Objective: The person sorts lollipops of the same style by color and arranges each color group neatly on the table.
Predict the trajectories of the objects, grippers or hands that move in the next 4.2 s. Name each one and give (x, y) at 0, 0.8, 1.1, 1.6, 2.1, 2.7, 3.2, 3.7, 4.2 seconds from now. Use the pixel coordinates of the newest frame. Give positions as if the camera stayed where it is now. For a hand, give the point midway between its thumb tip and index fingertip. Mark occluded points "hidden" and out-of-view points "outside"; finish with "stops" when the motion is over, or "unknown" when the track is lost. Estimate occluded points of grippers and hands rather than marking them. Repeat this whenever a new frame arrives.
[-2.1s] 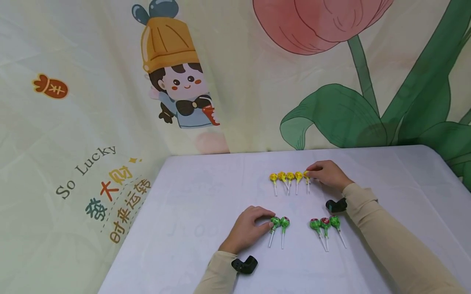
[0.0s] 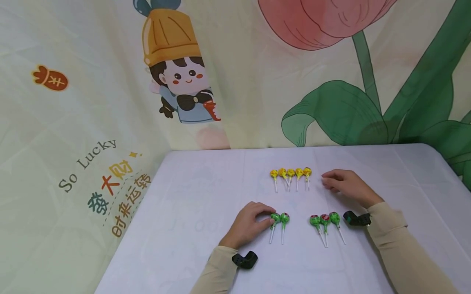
right hand: (308, 178) (314, 192) (316, 195) (318, 200) (320, 205) (319, 208) (319, 209) stops

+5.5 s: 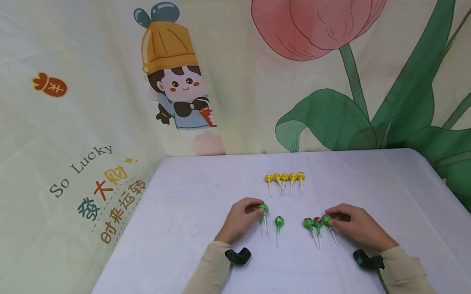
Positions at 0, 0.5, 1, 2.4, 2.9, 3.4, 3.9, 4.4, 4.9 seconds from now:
green lollipop: (263, 212) (263, 207) (266, 204) (268, 200) stops
left hand: (252, 205) (251, 201) (253, 198) (256, 193) (256, 194) (255, 194) (253, 192) (251, 192) (251, 197)

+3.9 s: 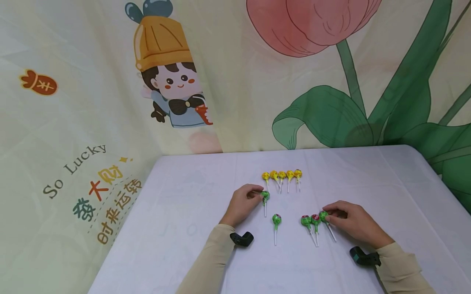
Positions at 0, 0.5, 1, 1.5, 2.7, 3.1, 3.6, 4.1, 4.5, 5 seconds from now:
left hand: (250, 191) (248, 190) (248, 195) (249, 201) (256, 210) (259, 212) (262, 215) stops

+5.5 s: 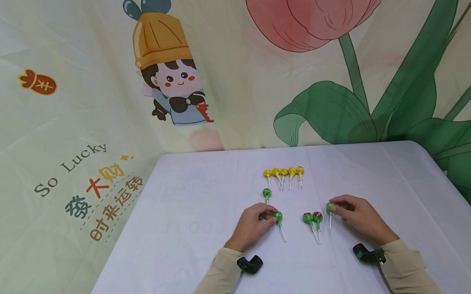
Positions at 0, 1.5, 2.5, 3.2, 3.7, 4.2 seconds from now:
green lollipop: (331, 210) (317, 193) (298, 188) (288, 187) (283, 187) (279, 188)
right hand: (315, 202) (301, 186) (283, 182) (273, 181) (269, 182) (264, 184)

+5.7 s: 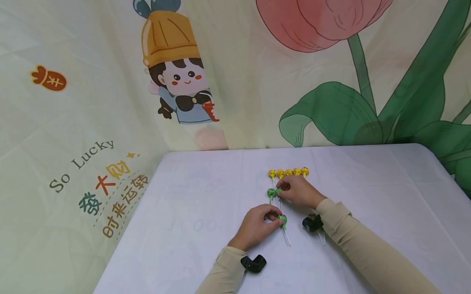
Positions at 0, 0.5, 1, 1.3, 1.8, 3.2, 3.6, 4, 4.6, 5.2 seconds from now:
right hand: (265, 190) (265, 189) (267, 186) (269, 184) (276, 180) (298, 192) (305, 198) (307, 203) (308, 209) (307, 209)

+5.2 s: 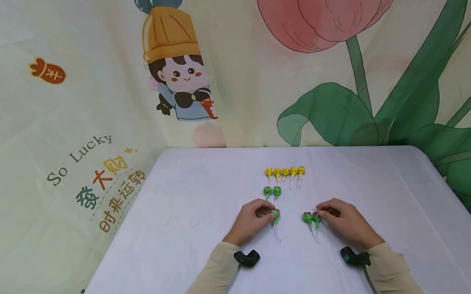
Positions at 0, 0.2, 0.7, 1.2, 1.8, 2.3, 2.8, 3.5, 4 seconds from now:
green lollipop: (276, 216) (275, 215) (277, 209) (276, 202) (278, 196) (280, 189) (285, 187) stops
left hand: (262, 210) (262, 209) (263, 203) (264, 196) (267, 190) (268, 183) (274, 183) stops

